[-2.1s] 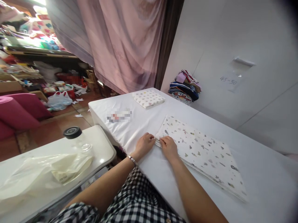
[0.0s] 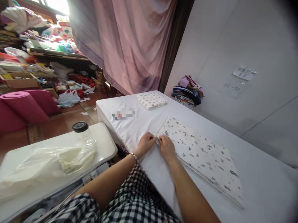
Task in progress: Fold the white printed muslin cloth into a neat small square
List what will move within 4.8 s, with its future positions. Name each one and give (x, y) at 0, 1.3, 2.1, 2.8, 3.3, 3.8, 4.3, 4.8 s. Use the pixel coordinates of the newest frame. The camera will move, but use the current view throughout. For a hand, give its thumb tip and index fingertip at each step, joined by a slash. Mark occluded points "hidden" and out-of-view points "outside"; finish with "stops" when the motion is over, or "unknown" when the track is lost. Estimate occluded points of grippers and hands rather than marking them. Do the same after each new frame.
white printed muslin cloth: (198, 153) (198, 151) (192, 146) (190, 144) (189, 143) (191, 145) (193, 147) (193, 150)
left hand: (155, 138)/(154, 142) (158, 137)/(155, 141) (157, 136)/(155, 140) (158, 136)/(155, 136) stops
right hand: (161, 139)/(159, 141) (162, 144)/(161, 133) (234, 205)/(229, 192) (240, 194)/(243, 205) (239, 195)/(243, 203) (239, 196)/(242, 202) (238, 191)/(239, 194) (235, 189)/(241, 188)

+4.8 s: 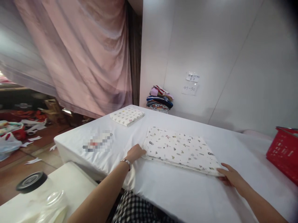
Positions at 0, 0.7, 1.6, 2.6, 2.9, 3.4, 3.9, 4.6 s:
white printed muslin cloth: (178, 149) (179, 150) (174, 154) (171, 156) (172, 158) (168, 156) stops
left hand: (144, 152)/(141, 151) (144, 150)/(142, 151) (138, 155)/(134, 154) (153, 137)/(150, 134) (157, 134)/(153, 130) stops
right hand: (216, 167)/(220, 164) (218, 168)/(221, 163) (213, 171)/(210, 162) (191, 148)/(192, 143) (191, 147)/(192, 142) (171, 138)/(172, 132) (176, 139)/(178, 135) (193, 143)/(197, 139)

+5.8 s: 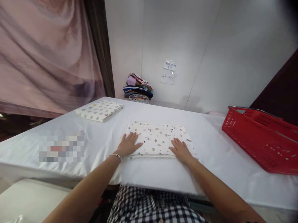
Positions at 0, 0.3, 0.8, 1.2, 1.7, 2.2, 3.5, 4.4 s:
left hand: (141, 143)/(139, 135) (140, 146)/(139, 139) (148, 156)/(150, 149) (153, 155)/(154, 155) (155, 154)/(154, 154) (154, 154)/(155, 154) (152, 155)/(152, 157) (135, 141)/(131, 135)
right hand: (172, 145)/(172, 139) (177, 151)/(176, 145) (176, 156)/(172, 151) (173, 155)/(169, 152) (172, 155)/(168, 153) (172, 154)/(171, 155) (191, 159)/(186, 156) (173, 160)/(170, 149)

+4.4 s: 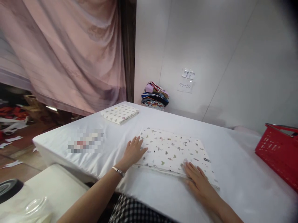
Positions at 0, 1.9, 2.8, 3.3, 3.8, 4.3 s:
white printed muslin cloth: (175, 154) (181, 154) (183, 156) (183, 156) (186, 157) (186, 158)
left hand: (146, 148)/(143, 142) (153, 132)/(150, 133) (147, 148)/(143, 143) (141, 155)/(144, 153) (142, 157)/(144, 157) (140, 157)/(143, 158)

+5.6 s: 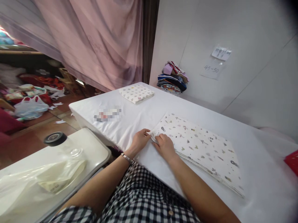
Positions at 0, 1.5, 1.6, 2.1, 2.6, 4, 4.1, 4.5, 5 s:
left hand: (150, 136)/(150, 132) (151, 135)/(149, 133) (151, 135)/(149, 132) (152, 135)/(150, 133) (152, 134)/(149, 135) (152, 134)/(152, 131) (153, 135)/(156, 133) (156, 139)/(157, 140) (156, 138)/(155, 139)
right hand: (154, 142)/(155, 140) (157, 135)/(158, 138) (155, 137)/(157, 140) (155, 138)/(155, 138) (155, 138)/(154, 139) (179, 155)/(178, 153) (177, 153)/(176, 152) (167, 145)/(166, 146) (164, 143)/(164, 145)

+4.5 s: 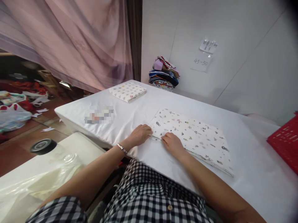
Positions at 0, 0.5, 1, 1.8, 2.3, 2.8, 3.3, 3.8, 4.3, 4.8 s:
left hand: (151, 135)/(152, 136) (151, 134)/(151, 136) (150, 133)/(150, 135) (151, 134)/(151, 135) (150, 135)/(149, 136) (147, 134)/(148, 136) (157, 141)/(160, 133) (157, 140)/(159, 132) (158, 137)/(158, 132) (153, 126)/(151, 120)
right hand: (162, 140)/(162, 141) (160, 138)/(160, 140) (158, 138)/(160, 139) (158, 138)/(160, 140) (158, 139)/(159, 140) (157, 139)/(158, 140) (161, 141)/(159, 139) (213, 168)/(208, 160) (229, 168)/(223, 165) (224, 159)/(227, 155)

